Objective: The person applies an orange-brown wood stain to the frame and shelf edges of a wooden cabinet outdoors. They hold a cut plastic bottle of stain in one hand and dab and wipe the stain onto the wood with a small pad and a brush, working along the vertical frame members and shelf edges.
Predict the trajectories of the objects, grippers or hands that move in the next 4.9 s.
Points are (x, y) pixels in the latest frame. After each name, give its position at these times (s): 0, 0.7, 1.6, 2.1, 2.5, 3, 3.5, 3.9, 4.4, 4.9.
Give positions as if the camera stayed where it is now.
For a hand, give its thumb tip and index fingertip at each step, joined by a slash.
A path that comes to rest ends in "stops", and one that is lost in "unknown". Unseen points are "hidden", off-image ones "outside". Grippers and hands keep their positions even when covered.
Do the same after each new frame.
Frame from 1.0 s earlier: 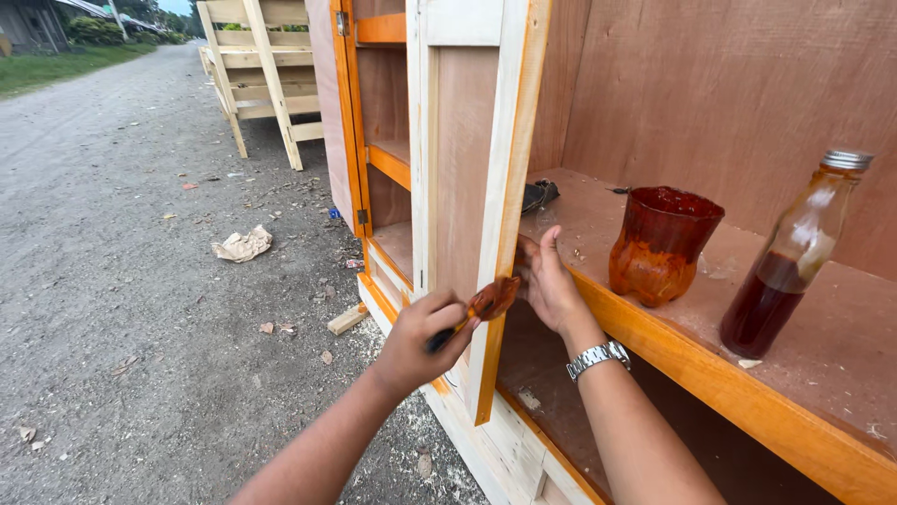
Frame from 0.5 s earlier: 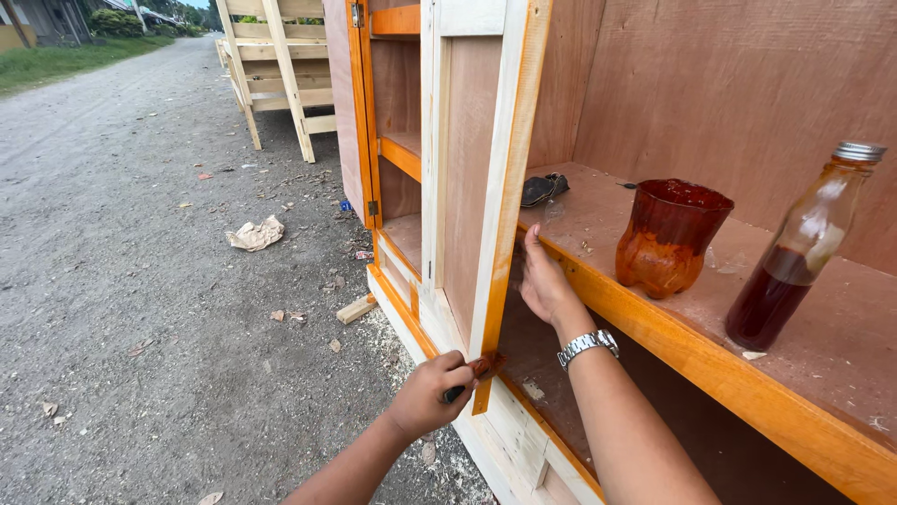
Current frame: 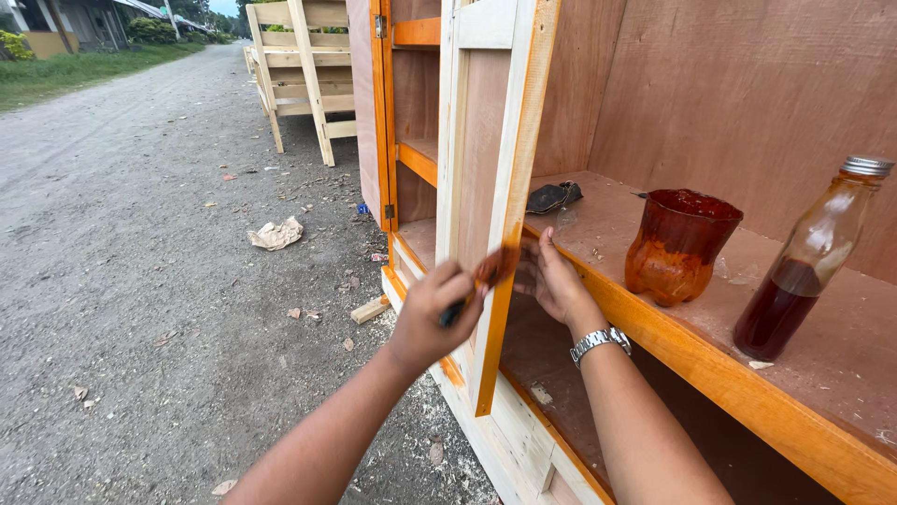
paintbrush with stained cloth pad: (479, 283) (475, 383) (455, 262) (467, 239) (466, 48) (443, 105) (451, 320) (466, 419) (463, 148) outside
wood-framed cabinet door: (491, 182) (480, 178) (481, 137) (485, 118) (474, 122) (471, 152) (476, 161) (470, 160) (469, 71) outside
left hand: (483, 293)/(467, 298) (475, 387)/(475, 383) (454, 261)/(437, 259) (469, 239)/(444, 243) (471, 29)/(432, 34) (431, 97)/(399, 115) (448, 331)/(430, 339) (463, 437)/(474, 428) (468, 149)/(445, 142) outside
right hand: (547, 227)/(510, 240) (530, 230)/(506, 240) (532, 222)/(501, 238) (572, 80)/(510, 117) (557, 82)/(494, 124) (553, 86)/(487, 126) (561, 95)/(497, 124) (542, 138)/(484, 164) (554, 72)/(487, 108) outside

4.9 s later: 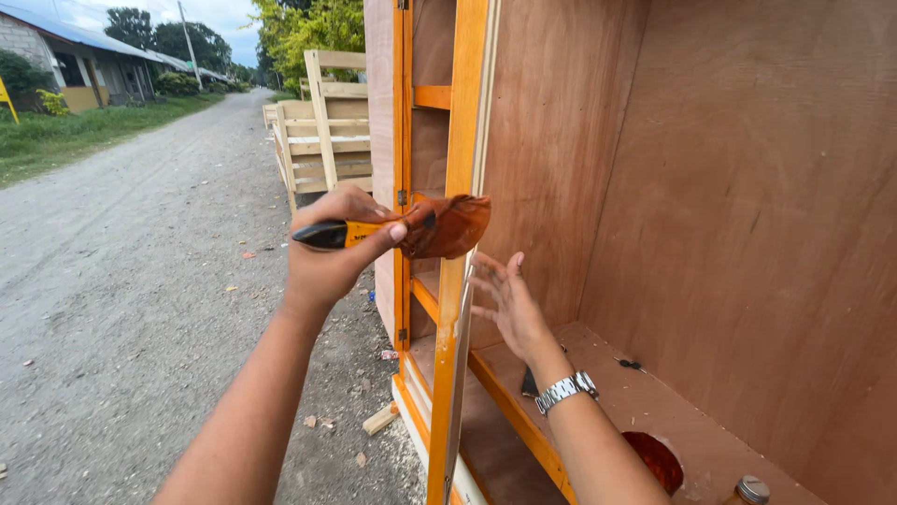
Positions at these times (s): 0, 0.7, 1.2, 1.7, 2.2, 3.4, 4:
paintbrush with stained cloth pad: (411, 230) (414, 345) (455, 362) (436, 380) (424, 402) (476, 398) (481, 257)
wood-framed cabinet door: (457, 267) (468, 256) (478, 260) (479, 255) (498, 260) (489, 229) (497, 221)
left hand: (403, 238)/(383, 234) (412, 353)/(394, 349) (457, 392)/(449, 382) (425, 416)/(425, 405) (433, 443)/(426, 435) (483, 428)/(473, 427) (477, 268)/(470, 262)
right hand: (520, 259)/(476, 259) (527, 267)/(480, 272) (532, 277)/(482, 288) (529, 275)/(482, 294) (545, 281)/(503, 297) (534, 284)/(493, 296) (536, 263)/(511, 293)

